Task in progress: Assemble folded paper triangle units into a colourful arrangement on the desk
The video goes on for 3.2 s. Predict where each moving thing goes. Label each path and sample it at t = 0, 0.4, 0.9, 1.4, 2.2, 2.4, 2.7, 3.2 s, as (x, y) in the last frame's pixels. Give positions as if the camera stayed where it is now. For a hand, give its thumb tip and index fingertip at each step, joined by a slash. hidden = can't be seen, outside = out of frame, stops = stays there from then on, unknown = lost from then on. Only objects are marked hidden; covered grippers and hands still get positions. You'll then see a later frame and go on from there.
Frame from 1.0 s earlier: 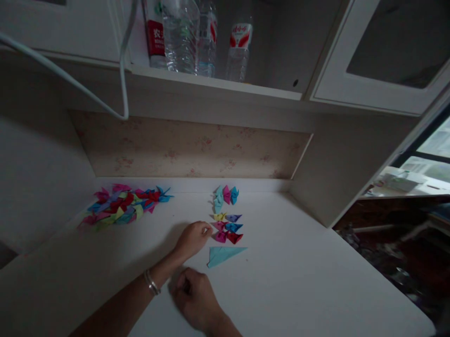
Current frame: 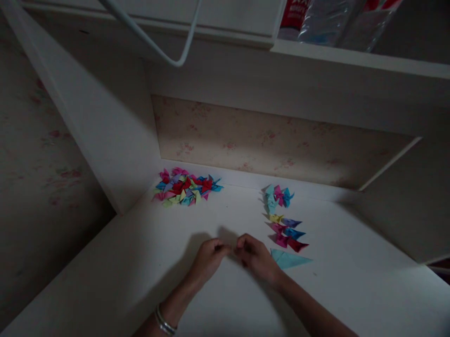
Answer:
red origami piece: (207, 184) (207, 184) (207, 181) (234, 212) (237, 251) stops
left hand: (230, 245)/(223, 255) (228, 242)/(226, 255) (228, 242)/(228, 251) (224, 235)/(223, 241) (234, 252)/(231, 248) (235, 252)/(231, 248) (235, 250)/(229, 242) (234, 250)/(228, 242)
right hand: (237, 251)/(239, 250) (209, 186)/(211, 184) (210, 175)/(211, 176) (240, 212)/(243, 214) (243, 256)/(247, 240) (242, 253)/(241, 246) (242, 254)/(238, 250) (244, 250)/(242, 255)

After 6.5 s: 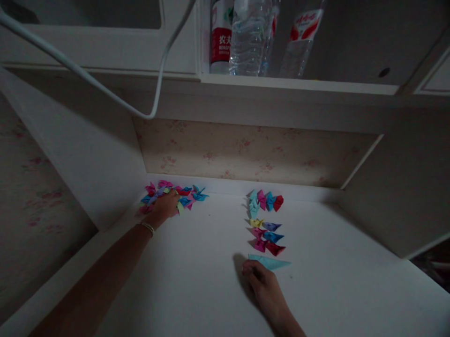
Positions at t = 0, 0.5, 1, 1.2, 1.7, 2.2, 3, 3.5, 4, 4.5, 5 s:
blue origami crane: (185, 201) (185, 201) (187, 195) (194, 191) (276, 229) (289, 233) stops
left hand: (176, 203)/(181, 200) (181, 200)/(183, 201) (181, 196)/(180, 196) (191, 191)/(189, 196) (272, 233)/(270, 235) (285, 227)/(281, 228) (270, 229)/(267, 233) (195, 258)/(179, 271) (195, 253)/(182, 268) (194, 248)/(184, 267) (194, 245)/(188, 267)
right hand: (246, 267)/(242, 273) (245, 269)/(242, 276) (245, 268)/(242, 276) (245, 270)/(241, 277) (248, 278)/(240, 278) (247, 281)/(241, 281) (249, 280)/(239, 279) (242, 279)/(237, 283) (215, 248)/(213, 250) (182, 214)/(183, 207) (181, 212)/(186, 212)

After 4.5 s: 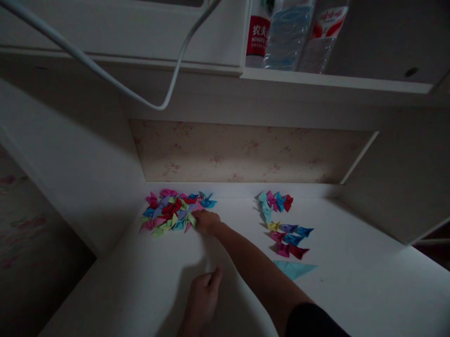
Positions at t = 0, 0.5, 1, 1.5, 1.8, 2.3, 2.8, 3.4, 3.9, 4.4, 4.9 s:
pink folded paper triangle: (196, 212) (198, 220) (209, 214) (215, 225) (216, 235) (245, 252) (267, 278) (298, 271) (297, 272) (302, 272) (302, 272)
left hand: (222, 266)/(213, 291) (222, 263)/(217, 290) (223, 264)/(217, 291) (224, 266)/(215, 289) (225, 268)/(214, 291) (225, 270)/(213, 292) (226, 271)/(213, 291) stops
right hand: (195, 225)/(193, 218) (195, 224)/(198, 223) (213, 228)/(212, 223) (228, 239)/(226, 234) (235, 252)/(234, 249) (265, 274)/(262, 273) (299, 280)/(292, 271) (323, 264)/(322, 256) (319, 264)/(322, 255) unknown

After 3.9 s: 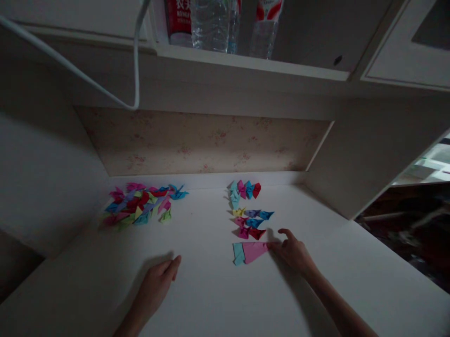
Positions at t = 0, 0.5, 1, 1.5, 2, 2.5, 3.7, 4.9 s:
lavender folded paper triangle: (155, 207) (155, 207) (155, 207) (155, 207) (155, 207) hidden (152, 193) (220, 268)
left hand: (179, 258)/(169, 279) (181, 260)/(170, 282) (180, 260)/(169, 280) (180, 263)/(170, 285) (168, 230)/(165, 244) (164, 209)/(163, 211) (162, 199)/(162, 202) (205, 257)/(207, 258)

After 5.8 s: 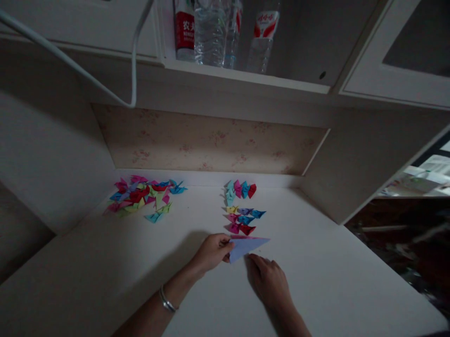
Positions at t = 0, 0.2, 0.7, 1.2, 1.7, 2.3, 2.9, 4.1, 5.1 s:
lavender folded paper triangle: (244, 246) (256, 244) (256, 244) (254, 243) (254, 244) stops
left hand: (237, 244)/(237, 249) (250, 240)/(248, 245) (245, 240)/(243, 241) (236, 257)/(237, 248) (227, 255)/(238, 254) (225, 254)/(237, 253) (227, 253)/(240, 250) (185, 250)/(172, 259) (183, 247)/(171, 257)
right hand: (254, 262)/(249, 260) (254, 262)/(249, 263) (255, 262)/(249, 260) (260, 260)/(254, 259) (259, 258)/(254, 249) (255, 257)/(252, 246) (256, 257)/(253, 245) (251, 265)/(249, 262) (224, 253)/(222, 254)

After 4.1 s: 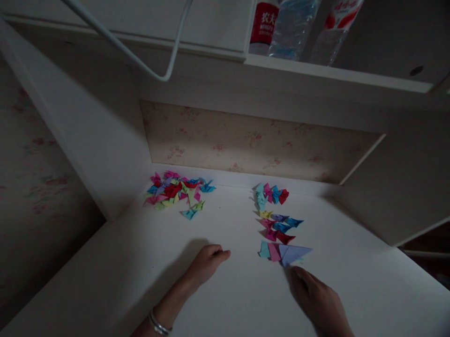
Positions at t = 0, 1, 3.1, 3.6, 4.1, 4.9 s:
light teal origami crane: (189, 213) (189, 213) (322, 228) (311, 223) stops
right hand: (296, 278)/(290, 274) (273, 262)/(266, 262) (329, 231)/(323, 229) (317, 227)/(310, 224) unknown

